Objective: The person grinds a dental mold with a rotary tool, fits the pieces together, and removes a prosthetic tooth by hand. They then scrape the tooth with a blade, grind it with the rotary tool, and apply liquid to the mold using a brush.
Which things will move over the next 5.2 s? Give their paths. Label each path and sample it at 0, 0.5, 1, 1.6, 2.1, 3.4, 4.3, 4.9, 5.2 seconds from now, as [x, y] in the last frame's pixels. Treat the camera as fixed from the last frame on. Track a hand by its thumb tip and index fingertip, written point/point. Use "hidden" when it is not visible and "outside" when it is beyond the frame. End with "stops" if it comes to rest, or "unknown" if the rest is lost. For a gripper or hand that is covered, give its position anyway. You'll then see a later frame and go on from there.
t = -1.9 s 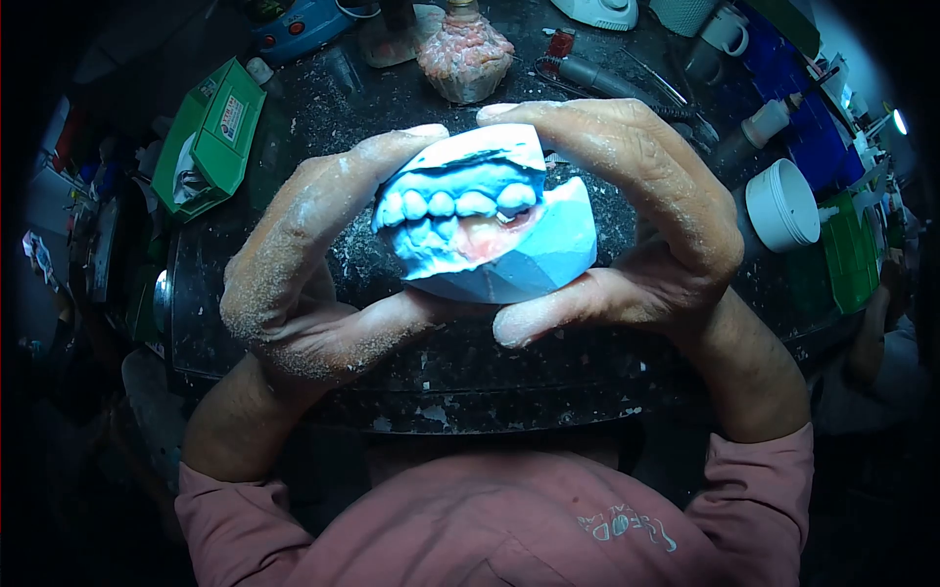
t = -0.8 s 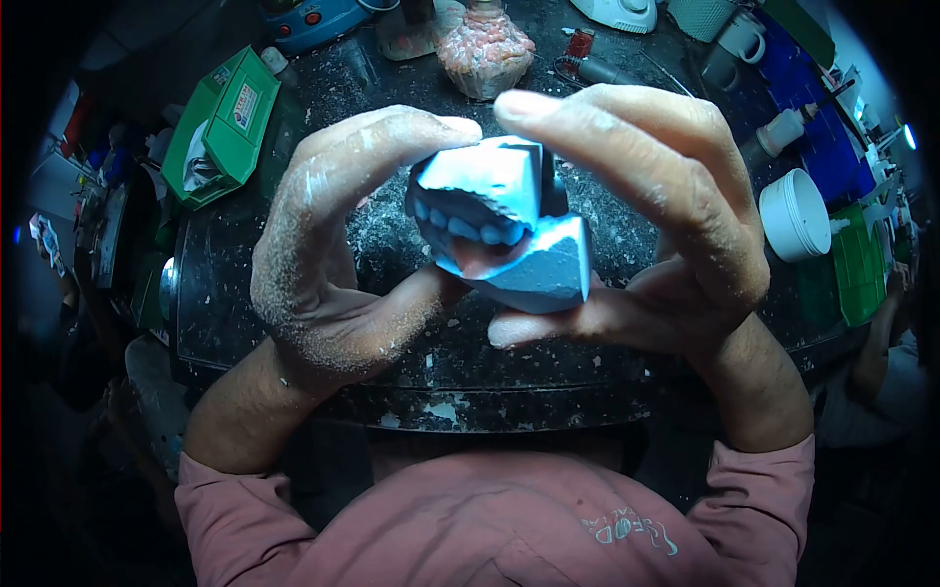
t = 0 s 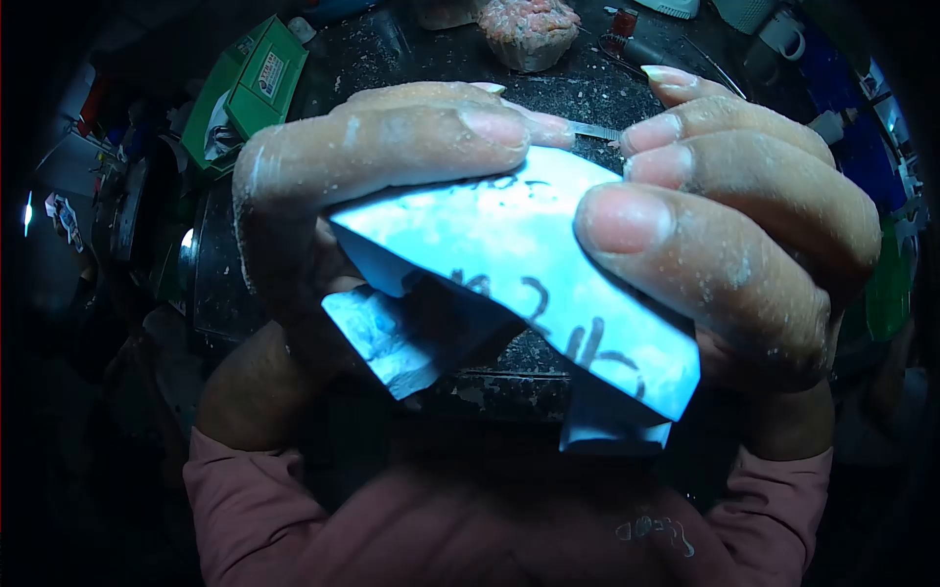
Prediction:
blue lower dental cast with pink wax: [492, 360] [472, 357] [547, 167] [535, 192] [540, 249] [547, 243] [542, 244] [562, 258] [551, 238]
blue upper dental cast with handwriting: [521, 257] [534, 251] [557, 105] [621, 134] [632, 172] stops
small ivory prosthetic tooth: hidden hidden hidden [501, 145] [540, 193] [550, 185] [548, 175] [566, 190] [554, 162]
left hand: [544, 298]/[469, 135] [580, 302]/[480, 134] [549, 208]/[515, 91] [526, 188]/[546, 113] [552, 224]/[534, 118] [542, 213]/[525, 148] [531, 210]/[524, 145] [548, 230]/[536, 148] [544, 196]/[516, 126]
right hand: [585, 289]/[598, 206] [598, 289]/[606, 202] [572, 227]/[593, 85] [608, 152]/[600, 98] [580, 213]/[568, 177] [581, 197]/[576, 186] [577, 206]/[574, 164] [596, 190]/[597, 170] [592, 194]/[587, 159]

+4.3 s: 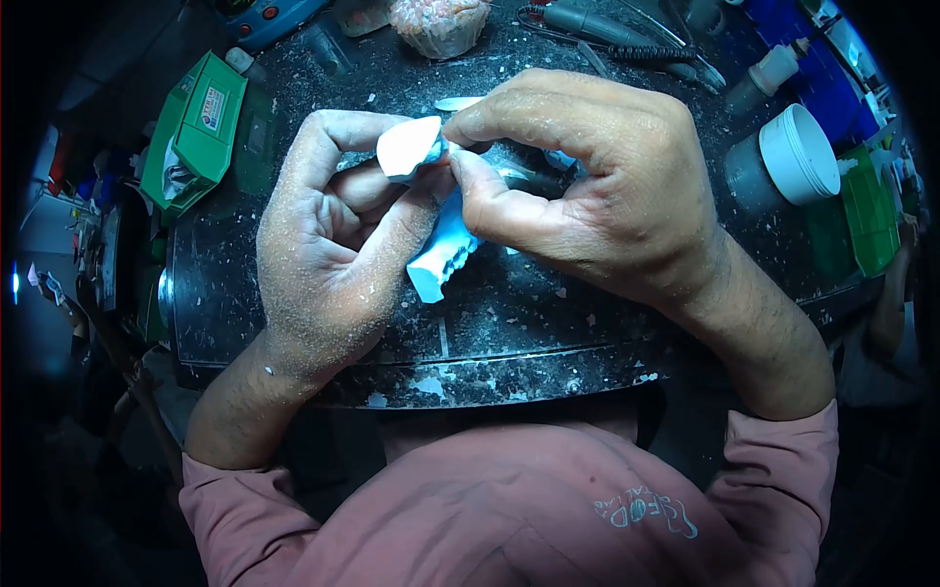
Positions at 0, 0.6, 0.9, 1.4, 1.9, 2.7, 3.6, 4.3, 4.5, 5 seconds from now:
blue lower dental cast with pink wax: [438, 220] [452, 230] [436, 212] [429, 188] [266, 193] [266, 193] [266, 193] [266, 193] [266, 193] hidden
small ivory prosthetic tooth: [448, 151] [465, 162] [438, 136] [468, 98] [483, 39] [460, 72] [462, 102] [495, 101] [488, 97] [471, 86]
left hand: [431, 190]/[414, 127] [443, 205]/[417, 127] [428, 172]/[399, 111] [404, 162]/[393, 110] [362, 137]/[355, 96] [437, 82]/[446, 55] [402, 109]/[445, 74] [468, 110]/[495, 93] [461, 116]/[482, 87] [473, 131]/[483, 100]
right hand: [485, 176]/[473, 135] [499, 156]/[493, 135] [484, 160]/[473, 126] [509, 104]/[497, 92] [533, 45]/[512, 54] [497, 99]/[492, 55] [515, 107]/[500, 78] [516, 106]/[520, 75] [507, 121]/[512, 77] [510, 126]/[498, 92]

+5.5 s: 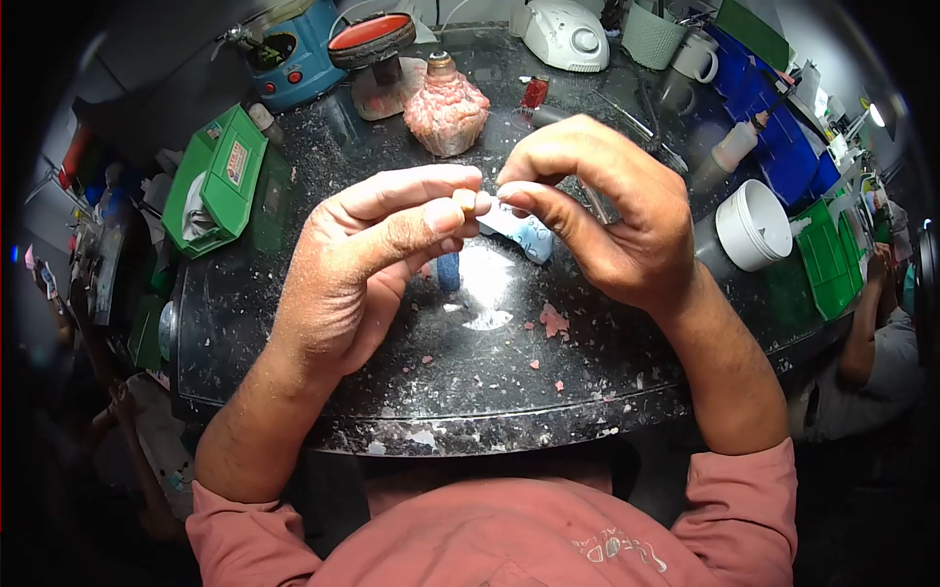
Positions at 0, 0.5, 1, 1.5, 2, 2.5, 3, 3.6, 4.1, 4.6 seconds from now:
small ivory prosthetic tooth: [464, 201] [436, 176] [418, 159] [413, 148] [426, 182] [429, 209] [437, 214] [437, 224] stops
flat steel scalpel: [516, 215] [516, 215] [516, 215] [482, 215] [622, 145] [516, 194] [536, 219] [545, 238] [548, 255] [562, 241]
left hand: [439, 215]/[464, 174] [413, 191]/[428, 145] [379, 165]/[410, 136] [377, 158]/[402, 129] [382, 191]/[398, 137] [392, 216]/[404, 141] [425, 225]/[398, 108] [423, 232]/[412, 113] [423, 246]/[411, 147] [445, 259]/[402, 128]
right hand: [515, 204]/[530, 174] [609, 103]/[616, 127] [589, 189]/[616, 191] [514, 208]/[514, 190] [646, 119]/[667, 113] [530, 259]/[531, 218] [503, 282]/[532, 225] [507, 303]/[531, 252] [509, 313]/[536, 268] [524, 300]/[545, 255]

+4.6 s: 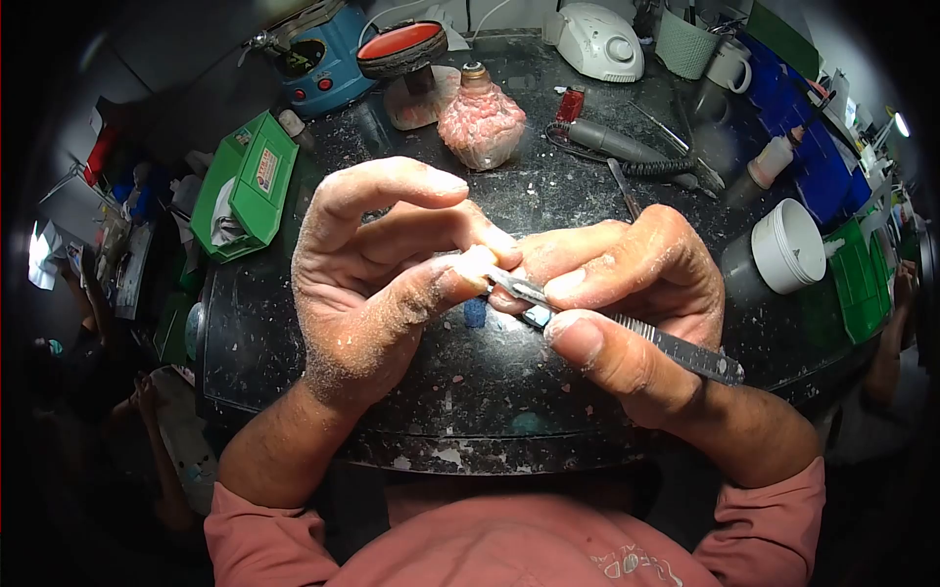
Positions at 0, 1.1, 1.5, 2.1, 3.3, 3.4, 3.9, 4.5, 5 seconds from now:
small ivory prosthetic tooth: [480, 261] [477, 250] [481, 248] [490, 255] [258, 200] [263, 259] hidden hidden hidden
flat steel scalpel: [614, 323] [598, 342] [600, 343] [616, 359] [663, 300] hidden hidden hidden hidden
left hand: [483, 300]/[438, 155] [437, 271]/[427, 232] [447, 270]/[432, 234] [461, 271]/[421, 185] [230, 233]/[251, 195] [239, 278]/[253, 250] [337, 322]/[326, 265] [335, 307]/[330, 270] [337, 310]/[334, 277]
right hand: [562, 341]/[586, 297] [531, 336]/[578, 300] [515, 357]/[530, 331] [542, 352]/[561, 325] [598, 199]/[522, 164] [551, 209]/[540, 191] [387, 300]/[386, 285] [363, 289]/[358, 276] [350, 217]/[347, 193]

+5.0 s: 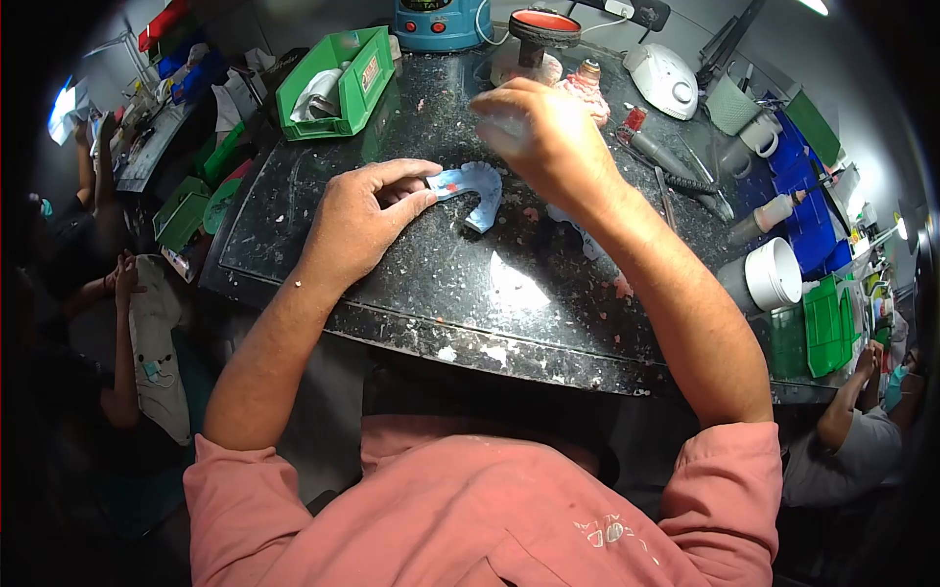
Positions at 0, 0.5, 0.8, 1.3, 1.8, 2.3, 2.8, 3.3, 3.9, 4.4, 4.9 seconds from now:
blue lower dental cast with pink wax: [473, 191] [503, 201] stops
small ivory prosthetic tooth: hidden [417, 143] [540, 116] [559, 117] [560, 112] [570, 128] [602, 174] [581, 175] [580, 167] [575, 171] [571, 175]
gray rotary handpiece: [661, 157] [661, 157] [661, 157] [661, 157] [661, 157] [735, 189] [674, 242] [697, 226] [661, 213] [653, 235] [652, 232]
left hand: [432, 198]/[436, 172] [401, 152]/[411, 129] [516, 113]/[531, 99] [542, 109]/[557, 103] [546, 106]/[564, 104] [554, 122]/[566, 119] [581, 168]/[596, 161] [572, 166]/[575, 156] [565, 156]/[566, 144] [564, 161]/[568, 143] [556, 169]/[563, 149]
right hand: [483, 126]/[484, 108] [562, 172]/[563, 159] [698, 200]/[719, 205] [696, 197]/[726, 201] [657, 170]/[678, 190] [666, 134]/[673, 121] [613, 196]/[644, 179] [656, 207]/[644, 162] [626, 210]/[644, 167] [603, 216]/[623, 181] [610, 223]/[634, 176]

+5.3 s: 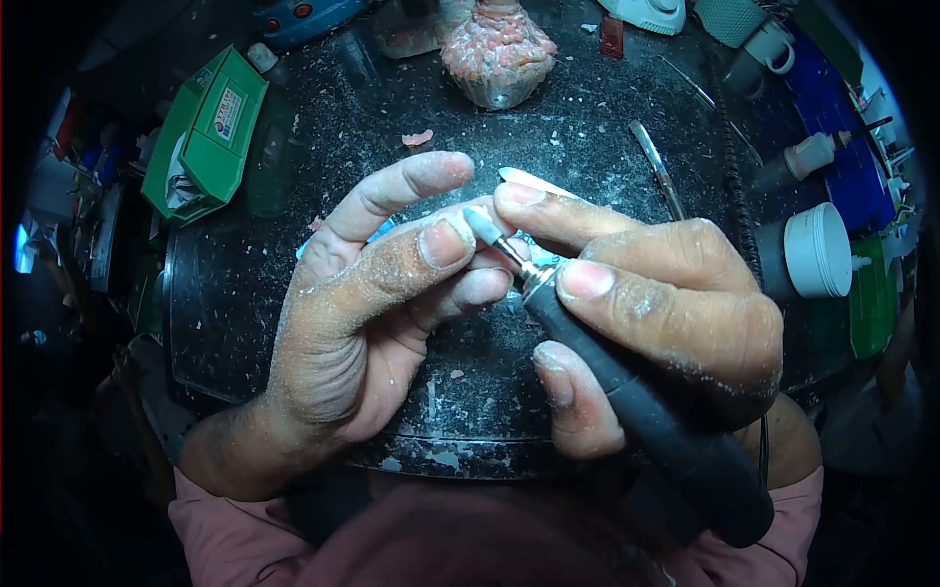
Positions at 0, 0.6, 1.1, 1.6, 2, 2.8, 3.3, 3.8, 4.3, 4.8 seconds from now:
small ivory prosthetic tooth: [464, 223] [479, 242] [489, 241] [486, 246] [492, 243] [471, 240] [462, 229] [461, 216] [455, 218] [458, 238]
gray rotary handpiece: [634, 387] [647, 393] [672, 384] [668, 392] [664, 396] [653, 398] [648, 398] [638, 395] [637, 398] [648, 405]
left hand: [423, 240]/[448, 158] [442, 248]/[431, 127] [459, 266]/[393, 93] [455, 258]/[381, 91] [455, 253]/[373, 83] [451, 246]/[437, 118] [426, 236]/[448, 135] [418, 232]/[435, 190] [420, 231]/[432, 191] [446, 235]/[438, 129]
right hand: [541, 362]/[582, 276] [539, 364]/[563, 292] [555, 374]/[562, 302] [563, 359]/[595, 270] [553, 372]/[590, 284] [561, 363]/[612, 287] [546, 363]/[600, 293] [544, 356]/[581, 267] [543, 364]/[584, 280] [535, 362]/[588, 290]

